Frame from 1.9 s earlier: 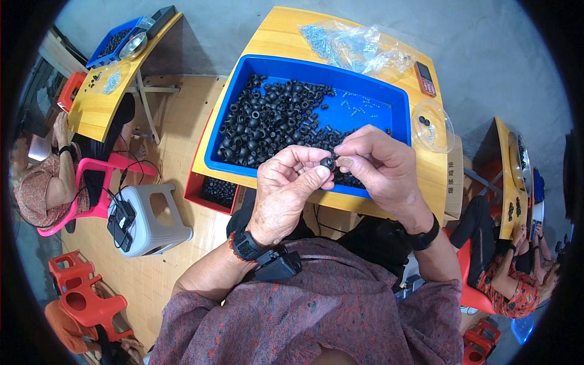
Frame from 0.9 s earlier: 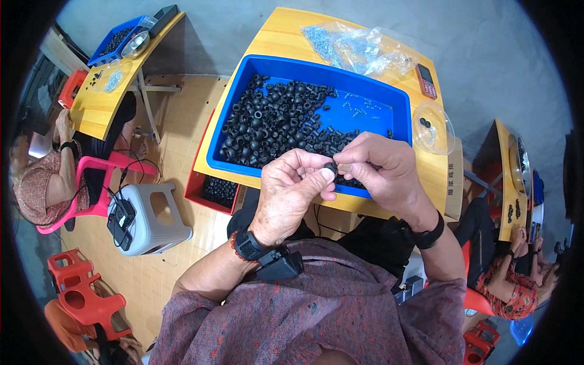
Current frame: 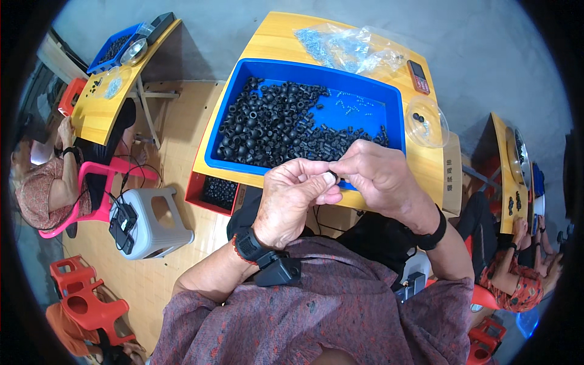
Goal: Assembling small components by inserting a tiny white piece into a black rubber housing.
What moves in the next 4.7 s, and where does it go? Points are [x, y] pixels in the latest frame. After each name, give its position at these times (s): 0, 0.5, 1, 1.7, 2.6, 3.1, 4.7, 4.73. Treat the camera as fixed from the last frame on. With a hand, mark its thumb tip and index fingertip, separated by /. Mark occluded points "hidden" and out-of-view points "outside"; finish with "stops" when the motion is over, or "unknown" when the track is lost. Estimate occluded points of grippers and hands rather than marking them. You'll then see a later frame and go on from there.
round black housing: [333, 178] [334, 180] [331, 179] [339, 176] [342, 182] [340, 178] [169, 151] [174, 154]
small black cylindrical plug: hidden hidden [332, 173] [345, 172] [344, 174] [343, 176] hidden hidden
left hand: [327, 174]/[330, 168] [323, 173]/[329, 169] [321, 176]/[323, 171] [328, 174]/[336, 173] [336, 181]/[337, 184] [331, 178]/[333, 182] [163, 150]/[167, 148] [167, 152]/[170, 150]
right hand: [346, 172]/[333, 167] [342, 181]/[333, 172] [329, 197]/[328, 169] [340, 188]/[355, 176] [339, 196]/[345, 178] [341, 192]/[343, 168] [347, 104]/[342, 90] [339, 106]/[335, 93]

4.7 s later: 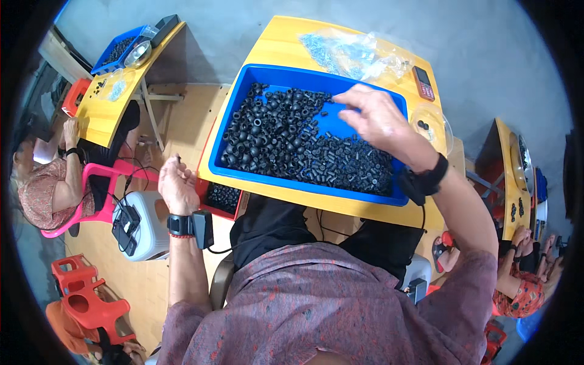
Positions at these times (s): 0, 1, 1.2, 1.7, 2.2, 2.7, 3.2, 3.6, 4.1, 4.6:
round black housing: hidden [331, 161] [337, 177] [321, 176] [312, 171] [309, 169] [315, 175] stops
tiny silvery-white spring: hidden hidden hidden hidden hidden [335, 161] [321, 169] [320, 174] stops
left hand: [170, 156]/[174, 154] [272, 166]/[270, 147] [330, 189]/[331, 164] [321, 181]/[318, 169] [306, 175]/[309, 163] [302, 170]/[306, 159] [312, 178]/[310, 165] [313, 179]/[311, 168] stops
right hand: [344, 114]/[340, 100] [335, 167]/[329, 156] [343, 179]/[339, 174] [378, 126]/[374, 119] [377, 125]/[374, 124] [342, 158]/[336, 154] [333, 169]/[325, 162] [326, 177]/[321, 168] [333, 180]/[325, 171] [357, 142]/[349, 133]

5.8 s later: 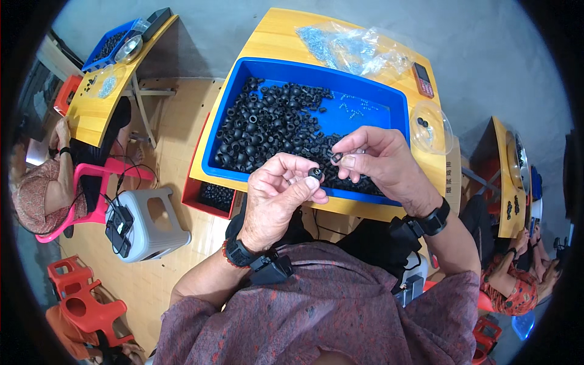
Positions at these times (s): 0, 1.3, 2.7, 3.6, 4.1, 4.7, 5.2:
round black housing: [315, 174] [319, 175] [322, 179] [323, 181] [322, 187] [326, 188] [330, 191]
small black cylindrical plug: [337, 157] [327, 169] [326, 175] [327, 176] hidden hidden hidden
left hand: [311, 178]/[312, 166] [314, 178]/[315, 166] [320, 181]/[318, 171] [318, 182]/[317, 175] [324, 186]/[320, 181] [322, 189]/[327, 179] [326, 189]/[326, 184]
right hand: [345, 158]/[334, 150] [334, 171]/[331, 164] [332, 173]/[329, 172] [334, 173]/[327, 172] [336, 182]/[323, 178] [338, 186]/[318, 178] [338, 193]/[325, 182]

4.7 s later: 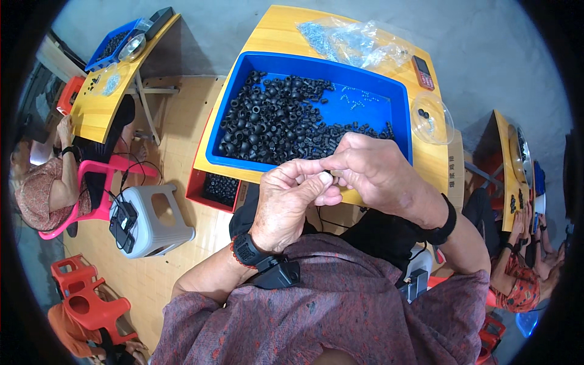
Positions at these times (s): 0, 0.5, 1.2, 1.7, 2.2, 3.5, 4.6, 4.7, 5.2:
round black housing: [328, 174] [332, 177] [330, 176] [332, 182] [330, 177] [334, 183] [339, 189] stops
small black cylindrical plug: hidden hidden hidden hidden [332, 172] hidden [343, 189] [343, 189] hidden
left hand: [325, 175]/[329, 166] [328, 176]/[329, 172] [328, 177]/[327, 169] [326, 179]/[326, 171] [324, 178]/[322, 174] [331, 184]/[329, 187] [334, 191]/[335, 190] stops
right hand: [340, 173]/[320, 164] [340, 179]/[327, 168] [336, 172]/[338, 169] [340, 179]/[337, 175] [334, 190]/[331, 170] [336, 201]/[335, 176] [340, 202]/[341, 183] [339, 202]/[340, 182] [335, 212]/[351, 198]

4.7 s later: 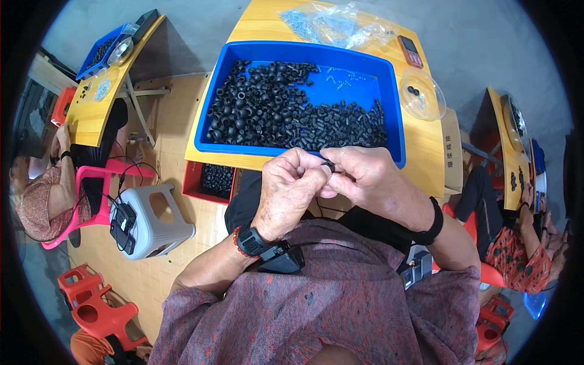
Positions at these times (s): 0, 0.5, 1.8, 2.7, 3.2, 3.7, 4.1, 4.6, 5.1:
round black housing: [328, 166] [328, 167] [342, 183] [315, 188] [316, 187] [318, 188] [317, 189] [316, 188] [324, 190]
left hand: [324, 168]/[324, 168] [324, 167]/[323, 170] [339, 184]/[339, 188] [306, 186]/[312, 191] [310, 185]/[316, 191] [314, 186]/[318, 192] [313, 186]/[316, 191] [311, 188]/[316, 189] [318, 191]/[324, 194]
right hand: [330, 180]/[329, 159] [327, 191]/[342, 175] [338, 199]/[353, 193] [314, 197]/[316, 205] [317, 194]/[317, 195] [319, 198]/[318, 196] [317, 200]/[316, 193] [318, 200]/[316, 193] [324, 200]/[322, 196]

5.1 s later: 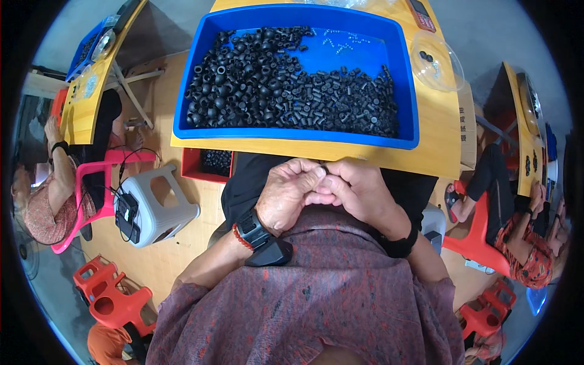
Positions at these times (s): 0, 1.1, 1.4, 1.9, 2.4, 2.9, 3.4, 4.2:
round black housing: [324, 170] [330, 182] [332, 186] hidden hidden hidden [320, 161] [325, 171]
left hand: [317, 172]/[324, 175] [313, 175]/[317, 179] [325, 185]/[328, 189] [334, 198]/[331, 199] [325, 181]/[321, 184] [326, 180]/[324, 183] [318, 168]/[318, 166] [321, 181]/[321, 173]
right hand: [324, 181]/[322, 176] [322, 197]/[325, 191] [336, 202]/[334, 186] [378, 236]/[357, 198] outside/[261, 343] outside/[216, 359] unknown

